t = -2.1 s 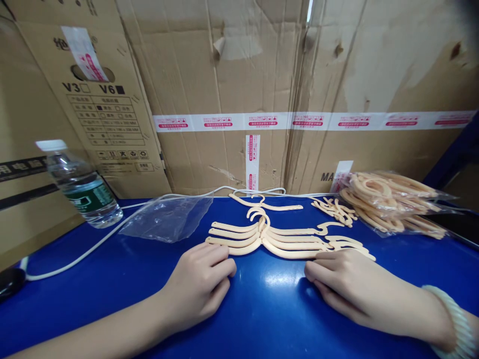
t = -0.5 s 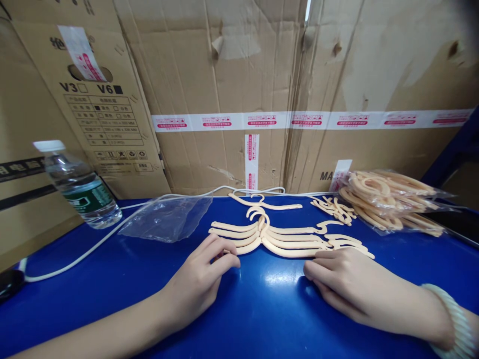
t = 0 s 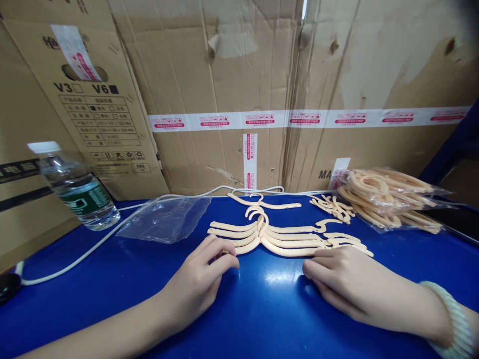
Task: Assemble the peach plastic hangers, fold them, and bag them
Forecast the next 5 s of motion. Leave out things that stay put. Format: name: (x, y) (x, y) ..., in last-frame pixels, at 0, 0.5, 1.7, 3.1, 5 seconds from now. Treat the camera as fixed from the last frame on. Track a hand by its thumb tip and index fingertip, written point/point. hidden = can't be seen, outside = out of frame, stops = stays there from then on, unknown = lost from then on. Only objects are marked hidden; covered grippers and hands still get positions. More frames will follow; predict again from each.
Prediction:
peach plastic hanger: (260, 203) (260, 203) (260, 203) (264, 204) (261, 227)
left hand: (217, 260)/(239, 271) (214, 261)/(238, 270) (212, 260)/(238, 272) (209, 264)/(233, 284) (227, 253)/(241, 247)
right hand: (317, 280)/(321, 292) (316, 280)/(320, 292) (317, 280)/(320, 291) (298, 208)/(297, 211) (344, 214)/(338, 221)

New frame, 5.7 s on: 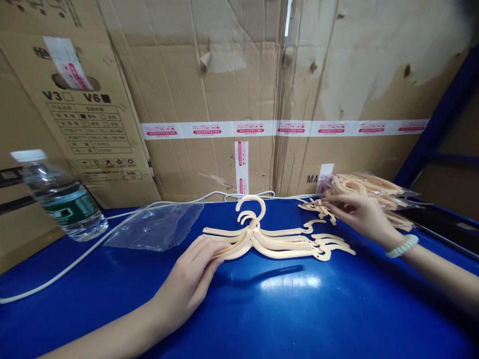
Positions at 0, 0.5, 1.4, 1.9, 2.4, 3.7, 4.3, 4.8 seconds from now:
peach plastic hanger: (251, 230) (250, 231) (251, 237) (252, 239) (252, 239) (242, 263) (252, 256) (251, 245)
peach hanger end piece: (317, 207) (304, 207) (322, 221) (323, 221) (326, 220) (318, 254) (331, 258) (328, 246)
left hand: (219, 257)/(233, 250) (218, 255)/(233, 249) (216, 255)/(229, 250) (216, 256)/(228, 252) (216, 256)/(230, 252) (219, 269)/(226, 273) (224, 269)/(238, 269) (223, 271)/(240, 257)
right hand: (325, 205)/(322, 204) (314, 219)/(309, 213) (308, 236)/(310, 240) (310, 239)/(315, 241) (310, 240)/(316, 240) (313, 261)/(306, 250) (312, 269)/(333, 271) (315, 227)/(320, 233)

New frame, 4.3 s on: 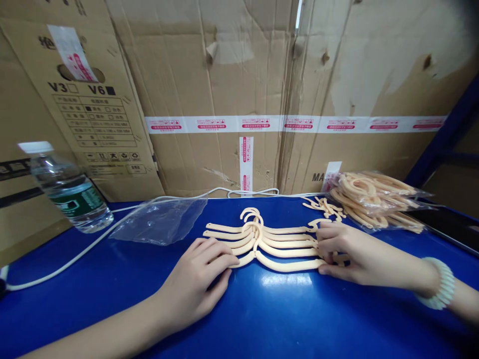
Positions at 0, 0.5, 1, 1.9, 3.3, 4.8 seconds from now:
peach plastic hanger: (255, 252) (255, 242) stops
peach hanger end piece: (337, 257) (334, 245) stops
left hand: (227, 265)/(241, 266) (226, 267)/(244, 254) (227, 269)/(244, 263) stops
right hand: (318, 268)/(339, 270) (321, 226)/(325, 232) (342, 210)/(322, 206) unknown

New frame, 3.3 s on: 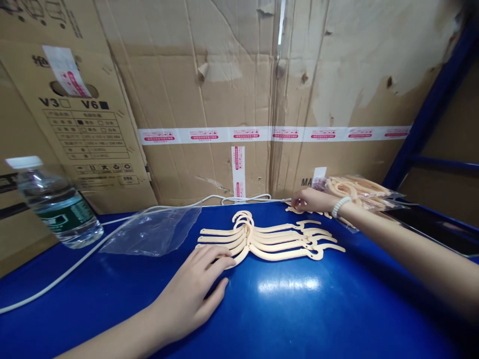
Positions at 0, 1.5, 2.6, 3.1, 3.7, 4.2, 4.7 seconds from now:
peach plastic hanger: (249, 246) (249, 246) (258, 233) (256, 236) (256, 236) (256, 236) (257, 232)
peach plastic hanger: (249, 240) (249, 240) (258, 229) (247, 230) stops
stack of peach plastic hangers: (249, 230) (249, 230) (256, 220) (249, 220) stops
peach hanger end piece: hidden hidden hidden (283, 204) (270, 198) (214, 257) (203, 247)
left hand: (222, 276)/(238, 269) (221, 277)/(239, 266) (228, 281)/(243, 262) (227, 284)/(245, 282) (235, 293)/(251, 278) (227, 256)/(228, 266) (219, 244)/(213, 256)
right hand: (292, 210)/(292, 207) (285, 210)/(280, 204) (284, 214)/(279, 202) (283, 207)/(282, 203) (277, 198)/(282, 203) (238, 267)/(245, 264) (259, 236)/(265, 216)

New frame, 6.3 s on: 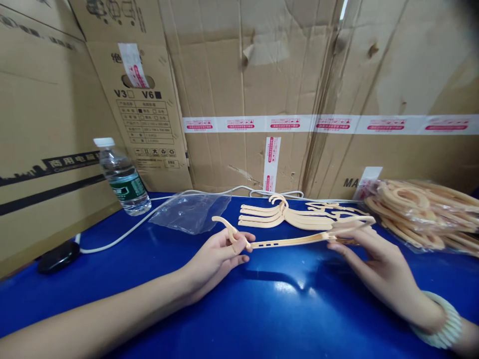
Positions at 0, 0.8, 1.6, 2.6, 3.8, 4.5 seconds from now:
peach plastic hanger: (326, 236) (323, 249) (317, 226) (299, 246) (294, 237) (292, 239)
peach hanger end piece: (229, 228) (229, 230) (218, 233) (215, 263) (217, 248) (215, 241)
left hand: (251, 238)/(246, 242) (255, 246)/(244, 250) (253, 241)/(243, 244) (270, 326)/(282, 294) (267, 309)/(277, 279) (267, 309)/(278, 272)
right hand: (334, 245)/(329, 242) (333, 256)/(327, 253) (327, 249)/(326, 236) (331, 260)/(326, 265) (345, 249)/(345, 251) (355, 232)/(346, 232)

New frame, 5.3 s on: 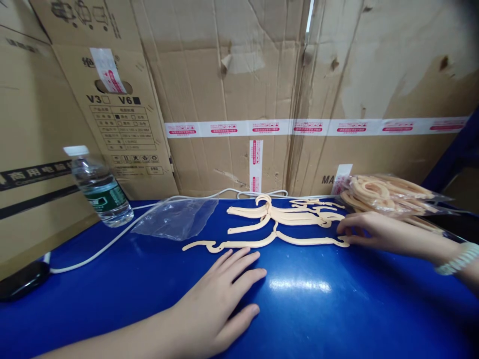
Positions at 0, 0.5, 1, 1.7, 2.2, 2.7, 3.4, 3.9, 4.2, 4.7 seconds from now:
peach plastic hanger: (269, 216) (269, 216) (269, 216) (269, 216) (269, 216) (270, 211) (308, 234) (305, 250) (297, 239) (285, 244)
peach hanger end piece: hidden hidden (312, 201) (273, 216) (237, 261) (209, 235) (213, 230) (212, 232) (201, 233) (209, 254)
left hand: (252, 306)/(268, 276) (252, 306)/(268, 279) (253, 309)/(269, 280) (256, 289)/(264, 263) (255, 264)/(254, 271) (238, 239)/(224, 250) (238, 239)/(231, 247) (242, 246)/(227, 253) (237, 242)/(221, 249) (270, 347)/(279, 339)

